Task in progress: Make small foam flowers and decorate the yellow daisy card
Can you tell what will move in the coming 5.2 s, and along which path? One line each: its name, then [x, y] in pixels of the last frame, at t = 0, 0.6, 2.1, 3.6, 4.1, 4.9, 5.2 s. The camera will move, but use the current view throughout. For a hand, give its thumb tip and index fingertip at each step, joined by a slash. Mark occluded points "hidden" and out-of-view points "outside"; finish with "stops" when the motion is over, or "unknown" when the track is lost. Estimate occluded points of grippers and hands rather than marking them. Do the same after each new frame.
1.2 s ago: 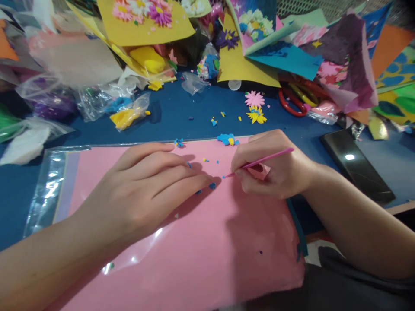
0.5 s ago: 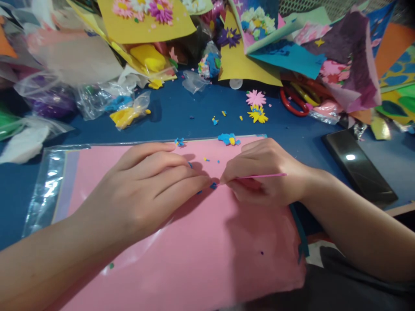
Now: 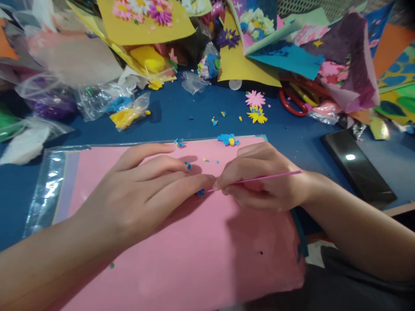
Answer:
pink sculpting tool: [255, 180] [254, 172] [219, 153] [233, 152] [231, 148] [234, 150] [235, 152]
left hand: [199, 194]/[208, 180] [198, 185]/[206, 175] [208, 139]/[193, 154] [206, 149]/[198, 151] [204, 144]/[197, 145] [207, 148]/[206, 141] [206, 148]/[206, 144]
right hand: [226, 186]/[219, 192] [227, 176]/[218, 182] [207, 145]/[199, 145] [216, 145]/[204, 149] [211, 144]/[201, 136] [209, 141]/[203, 140] [208, 142]/[204, 145]

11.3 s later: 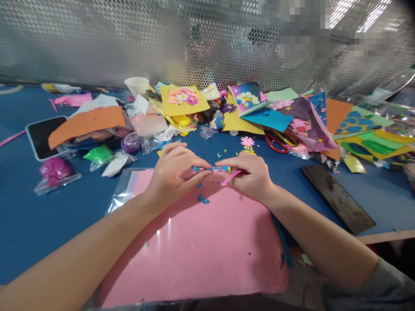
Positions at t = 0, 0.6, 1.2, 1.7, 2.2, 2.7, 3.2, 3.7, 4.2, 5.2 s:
pink sculpting tool: [231, 176] [230, 178] [229, 174] [230, 174] [230, 176] [227, 173] [225, 181] [235, 168] [224, 172] [224, 186]
left hand: [211, 169]/[209, 170] [213, 170]/[212, 171] [211, 168]/[208, 169] [210, 166]/[207, 168] [210, 167]/[209, 168] [214, 171]/[218, 171] [215, 169]/[214, 175] [210, 168]/[208, 172] [208, 164]/[211, 164] [210, 165]/[209, 170]
right hand: [215, 170]/[213, 167] [215, 170]/[213, 171] [222, 170]/[215, 167] [220, 170]/[215, 165] [218, 168]/[214, 170] [218, 169]/[218, 170] [215, 170]/[212, 173] [228, 167]/[221, 169] [220, 171]/[214, 170] [219, 186]/[209, 184]

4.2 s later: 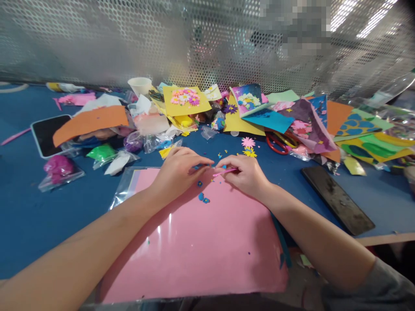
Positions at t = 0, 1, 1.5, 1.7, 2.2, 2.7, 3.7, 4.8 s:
pink sculpting tool: [225, 172] [224, 186] [223, 178] [223, 179] [224, 170] [222, 175] [227, 180] [227, 185]
left hand: [209, 164]/[212, 164] [211, 165]/[210, 170] [213, 169]/[217, 178] [213, 168]/[215, 176] [212, 164]/[211, 167] [213, 167]/[213, 176] [209, 165]/[208, 169] [209, 165]/[209, 169]
right hand: [221, 171]/[215, 170] [219, 185]/[209, 184] [218, 171]/[214, 172] [217, 172]/[215, 175] [225, 169]/[217, 167] [218, 169]/[208, 169] [223, 181]/[217, 184] [222, 189]/[218, 188]

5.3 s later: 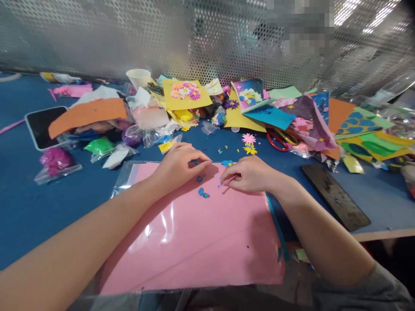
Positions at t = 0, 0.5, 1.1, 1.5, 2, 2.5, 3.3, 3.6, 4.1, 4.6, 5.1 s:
pink sculpting tool: [228, 181] [228, 181] [223, 173] [225, 167] [227, 172] [227, 181] [227, 182] [224, 182] [228, 176] [237, 165] [233, 170]
left hand: [210, 161]/[209, 165] [210, 161]/[209, 165] [216, 166]/[215, 173] [212, 159]/[210, 163] [213, 170]/[214, 172] [218, 182]/[218, 183] [217, 181]/[219, 183] [217, 180]/[218, 183] [217, 184]/[214, 182] [217, 184]/[217, 183] [217, 185]/[217, 184]
right hand: [228, 179]/[219, 182] [224, 181]/[217, 185] [219, 167]/[210, 169] [224, 164]/[216, 164] [226, 174]/[221, 173] [220, 191]/[223, 187] [225, 184]/[221, 186] [226, 180]/[220, 184] [225, 179]/[220, 182] [220, 165]/[224, 181] [225, 179]/[221, 182]

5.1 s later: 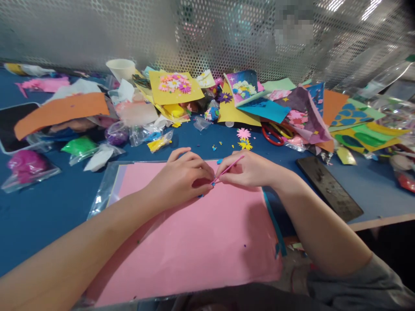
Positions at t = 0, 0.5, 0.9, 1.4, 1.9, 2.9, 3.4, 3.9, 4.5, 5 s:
pink sculpting tool: [228, 168] [228, 165] [227, 168] [230, 167] [225, 174] [229, 171] [225, 173] [228, 174] [238, 157] [222, 150]
left hand: [212, 183]/[211, 183] [212, 183]/[212, 183] [211, 183]/[211, 183] [213, 184]/[212, 182] [212, 182]/[211, 182] [211, 181]/[210, 184] [212, 181]/[209, 183] [209, 180]/[208, 182] [210, 177]/[208, 179] [190, 155]/[200, 160]
right hand: [220, 177]/[215, 181] [222, 176]/[220, 179] [221, 176]/[221, 179] [223, 176]/[221, 179] [221, 179]/[223, 183] [222, 178]/[220, 182] [220, 178]/[220, 182] [223, 179]/[222, 183] [226, 164]/[222, 164] [234, 156]/[226, 154]

